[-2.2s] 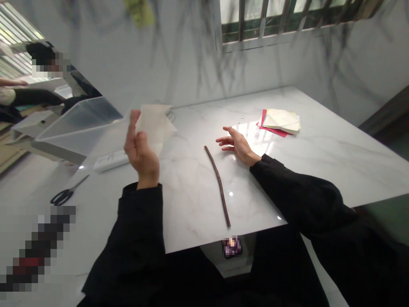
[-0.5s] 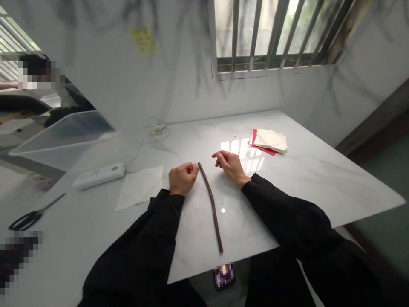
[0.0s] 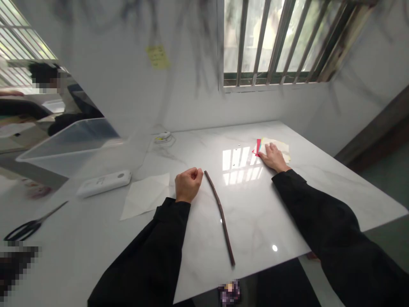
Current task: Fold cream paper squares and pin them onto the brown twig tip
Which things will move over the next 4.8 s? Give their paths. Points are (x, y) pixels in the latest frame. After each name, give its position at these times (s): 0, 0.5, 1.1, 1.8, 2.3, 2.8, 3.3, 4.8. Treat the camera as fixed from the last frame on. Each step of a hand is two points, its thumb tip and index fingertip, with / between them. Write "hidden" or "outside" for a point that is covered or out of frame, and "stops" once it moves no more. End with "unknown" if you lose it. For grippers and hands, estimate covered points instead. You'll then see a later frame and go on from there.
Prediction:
cream paper square: hidden (276, 145) (276, 147) (279, 146) (214, 167) (213, 162) (207, 167) (211, 176)
left hand: (200, 169)/(194, 181) (199, 168)/(192, 180) (198, 167)/(191, 180) (200, 166)/(194, 179) (210, 169)/(207, 165) (210, 168)/(206, 160) (183, 159)/(196, 156) (211, 173)/(208, 168)
right hand: (260, 150)/(264, 143) (266, 151)/(266, 150) (262, 151)/(264, 151) (271, 140)/(270, 142) (220, 159)/(223, 162) (228, 154)/(228, 157) (217, 169)/(219, 167) (212, 174)/(211, 177)

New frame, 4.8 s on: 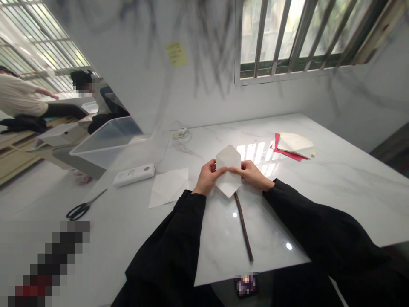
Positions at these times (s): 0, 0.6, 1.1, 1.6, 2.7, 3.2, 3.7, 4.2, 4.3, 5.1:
cream paper square: (228, 170) (238, 157) (236, 158) (234, 163) (229, 174) (228, 174) (228, 172) (228, 169) stops
right hand: (229, 168)/(228, 171) (237, 156)/(238, 159) (235, 160)/(235, 162) (232, 165)/(231, 166) (229, 178)/(232, 180) (228, 178)/(232, 180) (228, 173)/(228, 174) (232, 164)/(233, 166) (232, 164)/(233, 165) (229, 167)/(229, 169)

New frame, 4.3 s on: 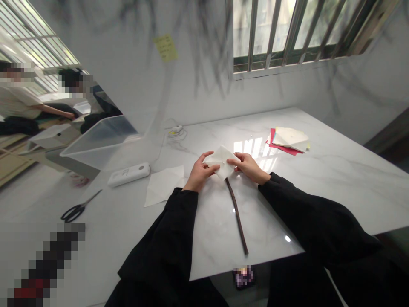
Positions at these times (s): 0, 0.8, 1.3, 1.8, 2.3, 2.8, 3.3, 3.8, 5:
left hand: (222, 166)/(214, 153) (223, 162)/(218, 158) (215, 154)/(213, 161) (223, 161)/(219, 162) (223, 163)/(220, 161) (223, 163)/(220, 161) (224, 164)/(221, 168) (225, 164)/(222, 166) (224, 161)/(222, 162)
right hand: (226, 160)/(228, 162) (224, 164)/(224, 166) (223, 166)/(223, 167) (224, 165)/(223, 165) (226, 159)/(225, 163) (225, 162)/(223, 164) (224, 163)/(223, 164) (224, 163)/(225, 165) (247, 154)/(246, 153)

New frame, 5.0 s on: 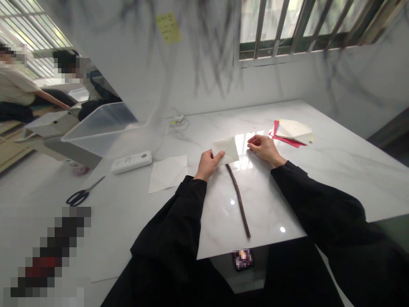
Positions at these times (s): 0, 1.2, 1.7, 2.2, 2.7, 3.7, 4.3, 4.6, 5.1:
small metal pin: (248, 146) (234, 151) (230, 155) (229, 156) (230, 154) hidden hidden hidden hidden
right hand: (249, 145)/(249, 144) (233, 152)/(234, 152) (230, 156)/(230, 156) (229, 156)/(230, 156) (230, 154)/(231, 155) (229, 153)/(232, 148) (229, 154)/(233, 152) (229, 154)/(233, 152) (229, 155)/(229, 152)

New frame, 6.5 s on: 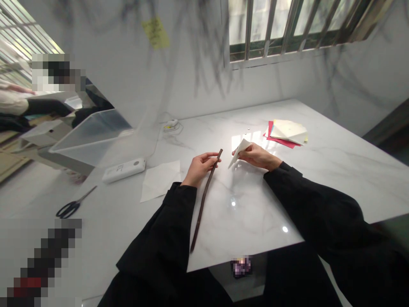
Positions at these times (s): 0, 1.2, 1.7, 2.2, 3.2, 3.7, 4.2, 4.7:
cream paper square: (240, 152) (237, 154) (233, 155) (230, 153) (219, 136) (219, 136) (221, 137) (224, 139)
brown twig: (203, 198) (205, 202) (204, 205) (204, 207) (210, 184) stops
left hand: (220, 159)/(220, 155) (225, 165)/(225, 159) (224, 165)/(224, 158) (224, 163)/(225, 157) (217, 158)/(215, 153) (217, 157)/(214, 153) (217, 158)/(215, 153) (219, 160)/(218, 155)
right hand: (237, 154)/(235, 152) (231, 160)/(233, 157) (231, 159)/(231, 153) (231, 156)/(229, 148) (237, 142)/(238, 138) (236, 156)/(232, 159) (238, 153)/(236, 156) (241, 152)/(237, 139)

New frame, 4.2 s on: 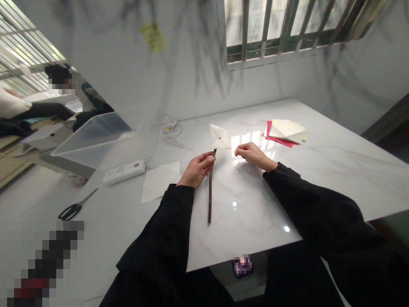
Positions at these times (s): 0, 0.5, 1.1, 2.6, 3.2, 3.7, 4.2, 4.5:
right hand: (237, 153)/(235, 156) (240, 152)/(236, 139) (241, 150)/(237, 147) (234, 158)/(228, 154) (234, 157)/(232, 158) (236, 155)/(232, 147) (235, 155)/(235, 152) (232, 158)/(229, 153)

